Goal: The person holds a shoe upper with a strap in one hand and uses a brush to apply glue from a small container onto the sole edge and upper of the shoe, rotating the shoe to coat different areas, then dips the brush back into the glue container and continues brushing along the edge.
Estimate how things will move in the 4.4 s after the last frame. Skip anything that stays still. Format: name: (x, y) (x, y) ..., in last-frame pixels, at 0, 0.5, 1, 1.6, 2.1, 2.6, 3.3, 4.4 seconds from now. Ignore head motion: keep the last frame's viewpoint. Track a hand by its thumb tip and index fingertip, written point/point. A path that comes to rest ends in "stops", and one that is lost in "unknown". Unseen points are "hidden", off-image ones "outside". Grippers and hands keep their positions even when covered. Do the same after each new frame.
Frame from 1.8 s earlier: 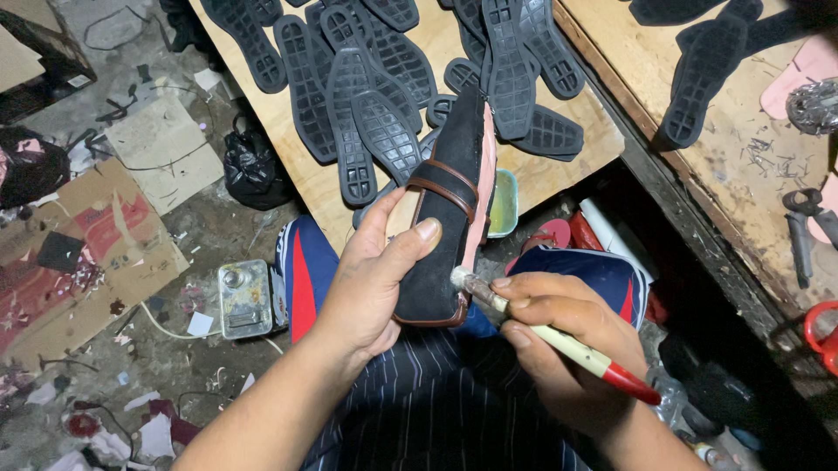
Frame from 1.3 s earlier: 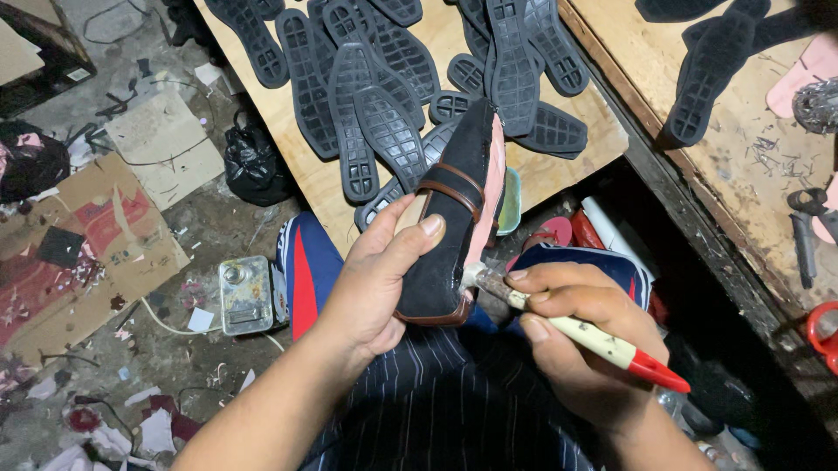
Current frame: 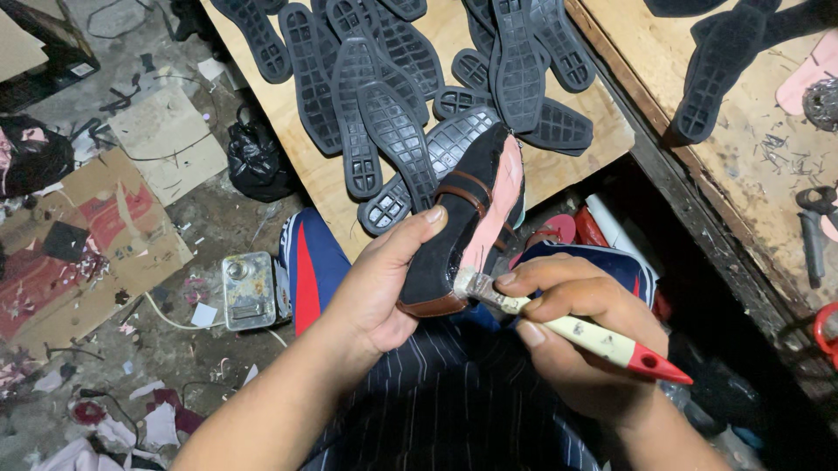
black shoe with brown strap: (466, 225) (457, 226) (454, 287) (408, 223) (431, 269) (434, 271) (430, 275) (438, 266)
cream glue brush with red tip: (574, 328) (682, 283) (636, 183) (601, 237) (601, 301) (603, 308) (598, 316) (567, 318)
left hand: (431, 216)/(459, 224) (397, 230)/(464, 181) (380, 270)/(460, 250) (362, 260)/(381, 186) (432, 308)/(438, 227) (448, 330)/(443, 231) (451, 333)/(443, 233) (455, 313)/(449, 237)
right hand: (524, 323)/(541, 309) (631, 265)/(650, 241) (631, 201)/(636, 147) (600, 251)/(588, 209) (576, 314)/(561, 265) (562, 314)/(560, 284) (551, 314)/(546, 286) (520, 311)/(529, 281)

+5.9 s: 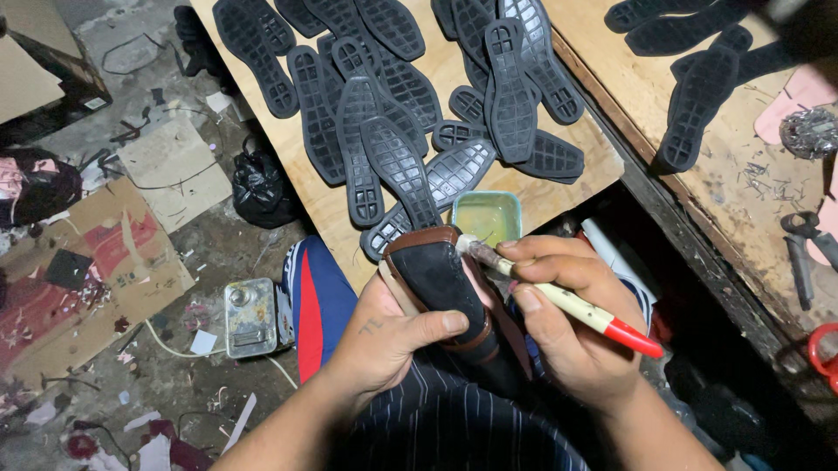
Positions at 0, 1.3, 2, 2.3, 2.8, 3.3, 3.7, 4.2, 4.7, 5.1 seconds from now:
black shoe with brown strap: (453, 304) (451, 307) (452, 308) (450, 307) (448, 303) (411, 282) (395, 291) stops
cream glue brush with red tip: (560, 297) (550, 304) (548, 293) (546, 297) (553, 302) (579, 269) (538, 276) (525, 289) (519, 303) (520, 303)
left hand: (462, 320)/(462, 250) (456, 315)/(452, 246) (460, 321)/(460, 251) (460, 318)/(455, 246) (451, 310)/(449, 256) (365, 226)/(408, 224) (371, 259)/(392, 222) (391, 281)/(386, 221) stops
right hand: (525, 294)/(526, 272) (517, 310)/(516, 288) (516, 295)/(515, 273) (515, 301)/(513, 279) (523, 308)/(520, 290) (544, 272)/(548, 250) (509, 281)/(515, 258) (498, 296)/(503, 276) (494, 314)/(495, 295) (495, 313)/(495, 296)

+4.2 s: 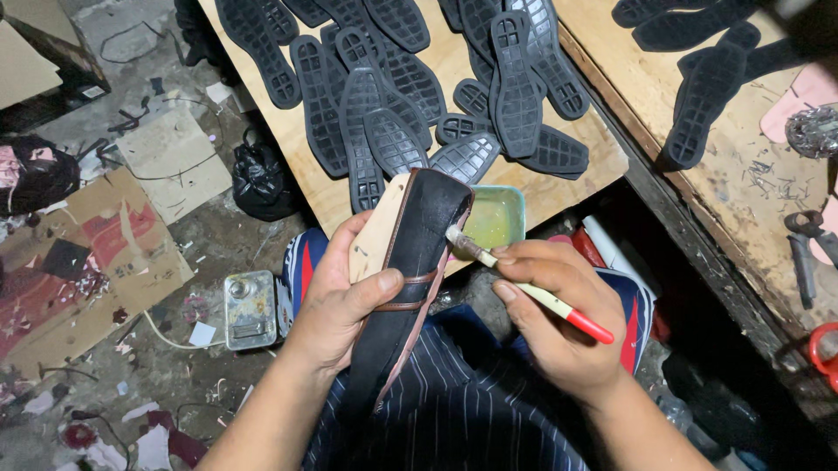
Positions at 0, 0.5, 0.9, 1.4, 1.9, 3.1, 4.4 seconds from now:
black shoe with brown strap: (401, 285) (400, 285) (402, 282) (406, 279) (399, 282) (416, 222) (411, 235)
cream glue brush with red tip: (529, 284) (522, 298) (523, 297) (531, 290) (562, 257) (520, 288) (547, 337)
left hand: (394, 274)/(389, 214) (393, 270)/(388, 214) (397, 270)/(388, 212) (406, 281)/(384, 211) (345, 254)/(417, 231) (389, 188)/(441, 160) (407, 219)/(358, 187)
right hand: (502, 291)/(507, 270) (498, 309)/(499, 289) (498, 308)/(498, 290) (504, 305)/(503, 285) (541, 260)/(545, 241) (497, 307)/(503, 280) (512, 340)/(525, 325)

